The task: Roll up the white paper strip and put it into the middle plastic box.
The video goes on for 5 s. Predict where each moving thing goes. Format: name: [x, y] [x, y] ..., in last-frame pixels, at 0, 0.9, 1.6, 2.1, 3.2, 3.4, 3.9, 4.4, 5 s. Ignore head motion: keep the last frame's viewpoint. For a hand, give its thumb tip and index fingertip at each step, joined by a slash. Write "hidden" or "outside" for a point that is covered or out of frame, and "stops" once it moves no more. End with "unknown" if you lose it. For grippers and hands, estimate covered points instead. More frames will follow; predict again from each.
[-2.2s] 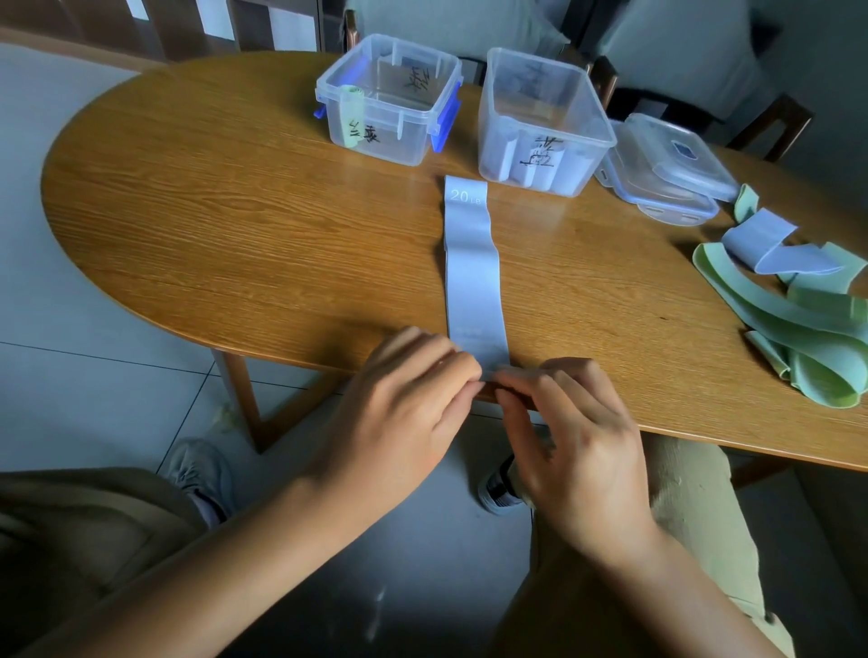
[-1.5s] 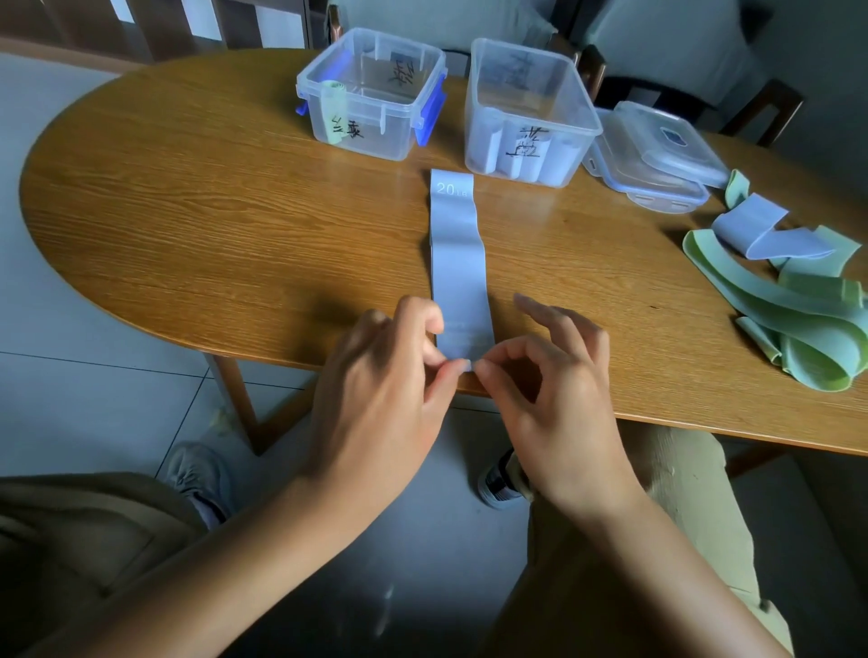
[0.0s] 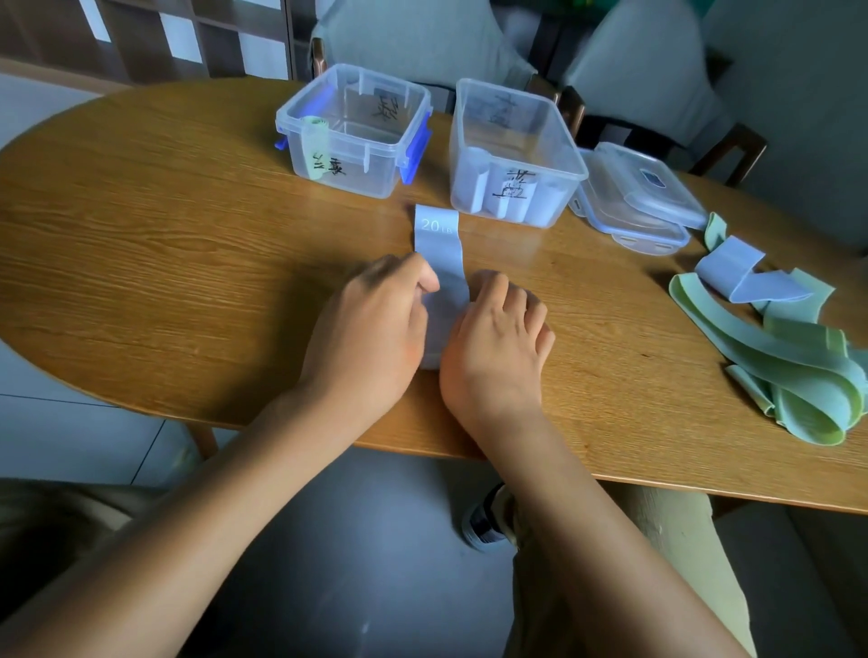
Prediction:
pale blue-white strip marked 20: [442, 288] [437, 276] [452, 313] [448, 315] [444, 290] [443, 285] [446, 278] [445, 269] [448, 265]
left hand: [404, 298]/[423, 290] [435, 335]/[429, 326] [419, 378]/[427, 367] [409, 384]/[407, 332] [406, 354]/[428, 315] [396, 348]/[424, 325] [392, 347]/[424, 295] [394, 312]/[422, 259] [430, 291]/[437, 281]
right hand: [474, 316]/[473, 289] [479, 246]/[475, 238] [480, 392]/[474, 374] [462, 409]/[452, 379] [455, 382]/[442, 330] [459, 365]/[444, 315] [469, 358]/[457, 306] [460, 338]/[452, 291] [463, 324]/[450, 276]

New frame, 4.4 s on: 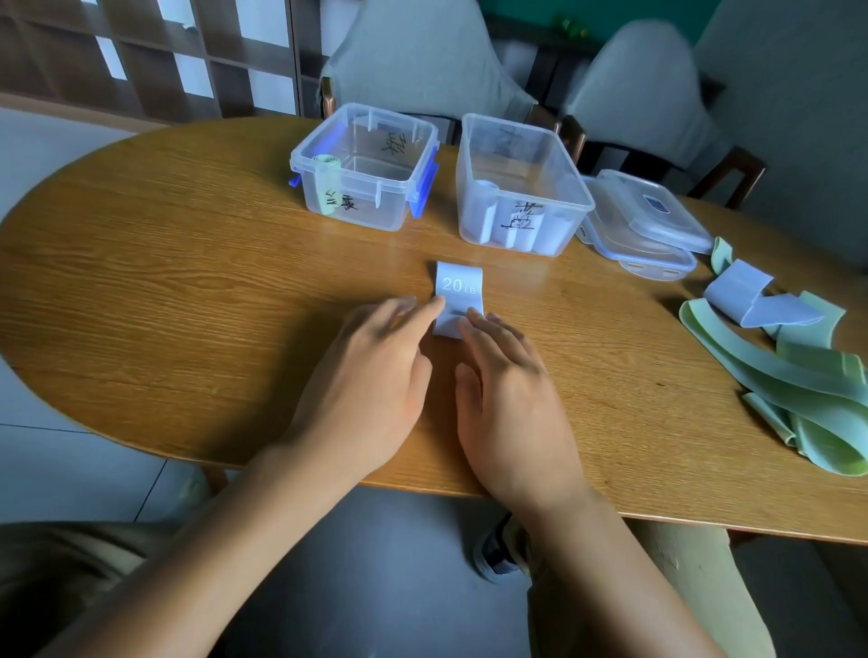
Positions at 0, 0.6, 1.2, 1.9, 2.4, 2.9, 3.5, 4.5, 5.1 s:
pale blue-white strip marked 20: [458, 304] [461, 300] [458, 336] [453, 353] [448, 342] [448, 333] [446, 326] [446, 329] [443, 315]
left hand: [409, 348]/[436, 295] [444, 325]/[451, 316] [426, 390]/[442, 332] [410, 426]/[432, 360] [432, 414]/[442, 366] [419, 393]/[446, 334] [424, 368]/[435, 306] [432, 380]/[488, 335] [425, 360]/[431, 291]
right hand: [475, 373]/[466, 325] [478, 359]/[462, 310] [463, 399]/[474, 344] [467, 418]/[483, 361] [464, 387]/[479, 334] [494, 386]/[464, 344] [482, 361]/[460, 322] [474, 351]/[461, 320] [469, 358]/[452, 312]

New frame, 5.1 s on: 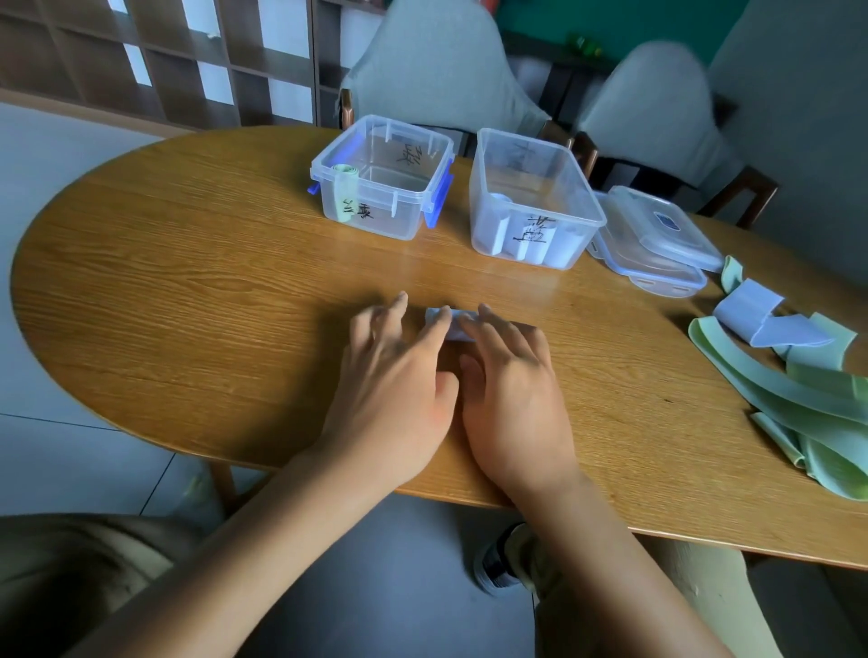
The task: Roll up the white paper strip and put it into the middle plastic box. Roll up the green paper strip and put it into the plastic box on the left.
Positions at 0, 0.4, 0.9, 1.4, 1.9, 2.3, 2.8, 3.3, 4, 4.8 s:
pale blue-white strip marked 20: [454, 324] [447, 314] [445, 301] [441, 298] [512, 194] [558, 175] [538, 214] [536, 219] stops
left hand: [436, 368]/[443, 301] [420, 332]/[442, 281] [423, 322]/[433, 281] [429, 317]/[429, 292] [428, 320]/[420, 291] [424, 340]/[417, 314] stops
right hand: [479, 367]/[463, 322] [470, 346]/[458, 292] [463, 314]/[462, 270] [466, 310]/[467, 280] [539, 195]/[534, 195] [593, 168]/[575, 163] [551, 205]/[532, 194] [566, 206]/[536, 202] [579, 193]/[541, 199] [661, 218]/[628, 217]

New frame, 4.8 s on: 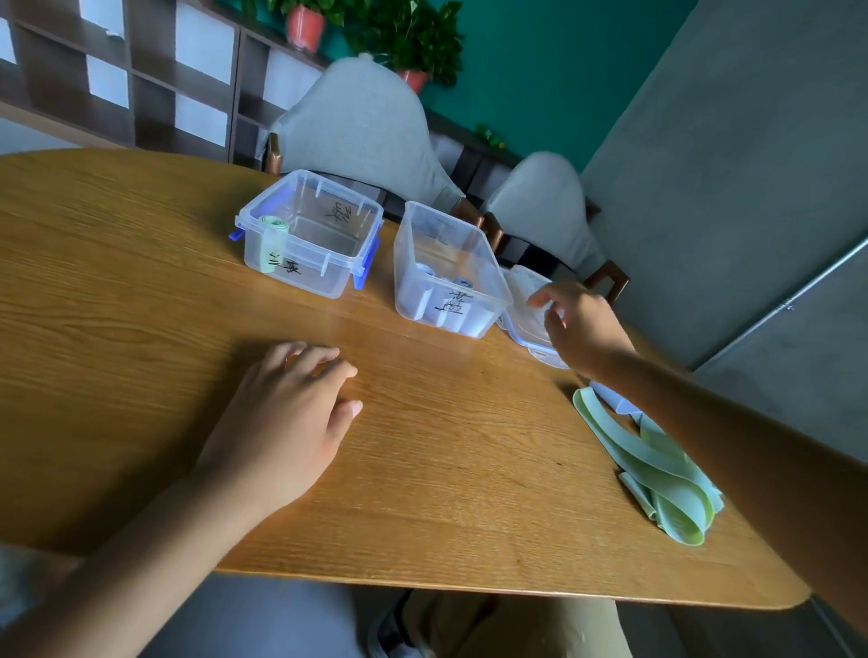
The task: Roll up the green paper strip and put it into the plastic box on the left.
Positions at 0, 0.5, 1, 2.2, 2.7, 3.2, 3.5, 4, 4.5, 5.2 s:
long green strip: [644, 461] [644, 461] [621, 463] [403, 485] [397, 466] [392, 429] [390, 427] [397, 447] [395, 443] [392, 441]
left hand: [351, 407]/[348, 378] [355, 405]/[352, 375] [362, 406]/[361, 380] [320, 328]/[320, 321] [352, 374]/[376, 316] [352, 391]/[386, 368] [371, 433]/[379, 408] [392, 540]/[374, 532] [386, 557]/[370, 549] [383, 533]/[361, 540]
right hand: [557, 307]/[533, 302] [613, 397]/[577, 384] [575, 369]/[564, 370] [373, 394]/[374, 380] [399, 458]/[404, 425] [388, 422]/[402, 394] [402, 431]/[420, 386] [436, 500]/[434, 474] [424, 551]/[427, 547] [419, 536]/[423, 543]

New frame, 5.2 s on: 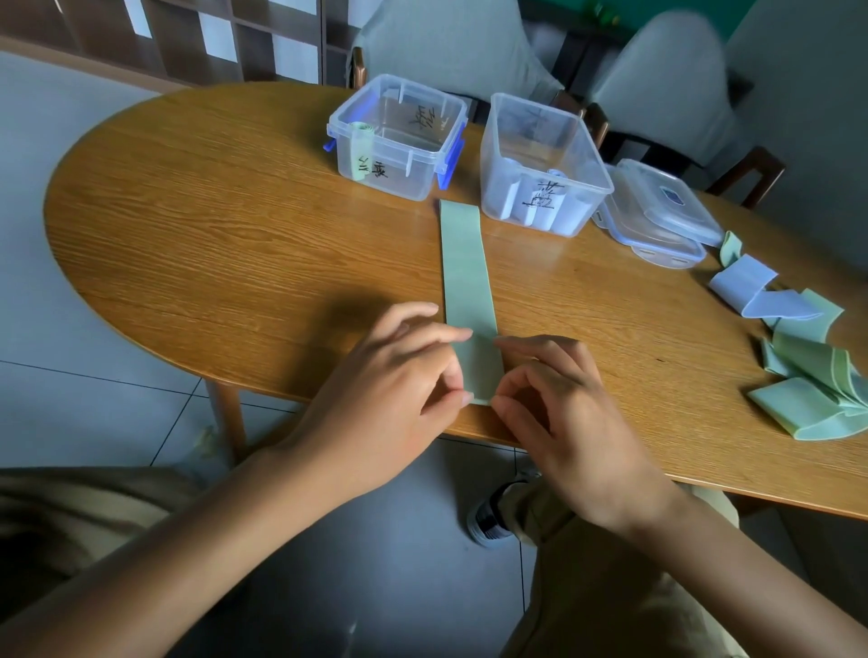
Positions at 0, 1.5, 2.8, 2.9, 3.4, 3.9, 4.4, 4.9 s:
long green strip: [468, 301] [470, 296] [463, 272] [462, 269] [461, 258] [478, 289] stops
left hand: [465, 394]/[445, 396] [472, 383]/[452, 381] [405, 281]/[430, 271] [406, 282]/[431, 272] [464, 319]/[464, 311] [461, 359]/[467, 340] [461, 359]/[467, 344] [442, 363]/[456, 309]
right hand: [499, 400]/[503, 407] [488, 387]/[500, 389] [493, 293]/[488, 273] [493, 289]/[488, 266] [491, 273]/[488, 255] [518, 363]/[512, 338] [505, 377]/[501, 346] [495, 391]/[495, 347]

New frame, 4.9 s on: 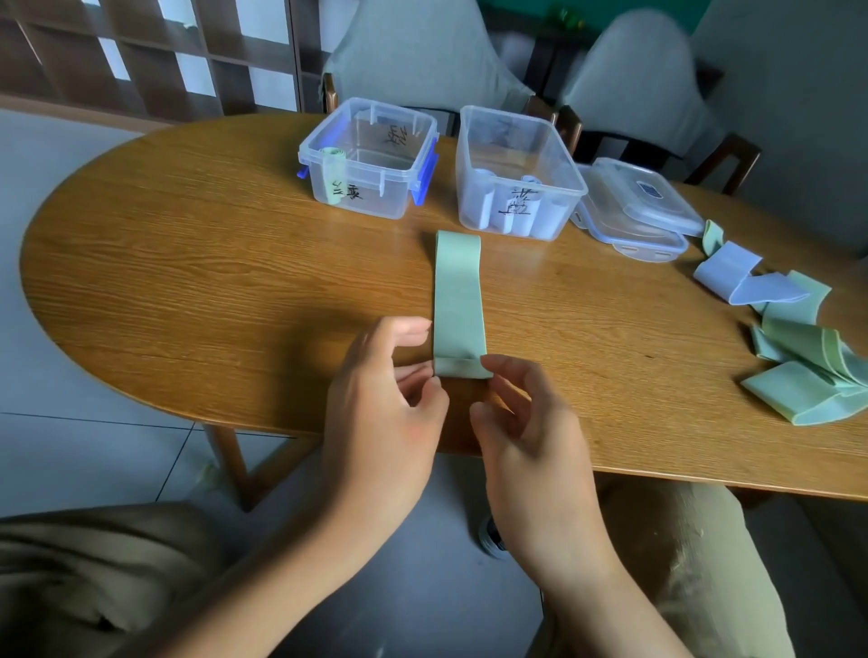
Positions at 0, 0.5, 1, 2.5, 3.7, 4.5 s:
long green strip: [460, 308] [461, 310] [460, 299] [453, 268] [459, 308] [450, 326]
left hand: [426, 381]/[434, 325] [418, 383]/[431, 330] [443, 378]/[438, 296] [432, 306]/[414, 227] [438, 346]/[456, 317] [426, 375]/[442, 347]
right hand: [482, 405]/[478, 361] [495, 412]/[477, 365] [477, 385]/[475, 335] [464, 269]/[475, 232] [495, 348]/[488, 325] [467, 408]/[455, 352]

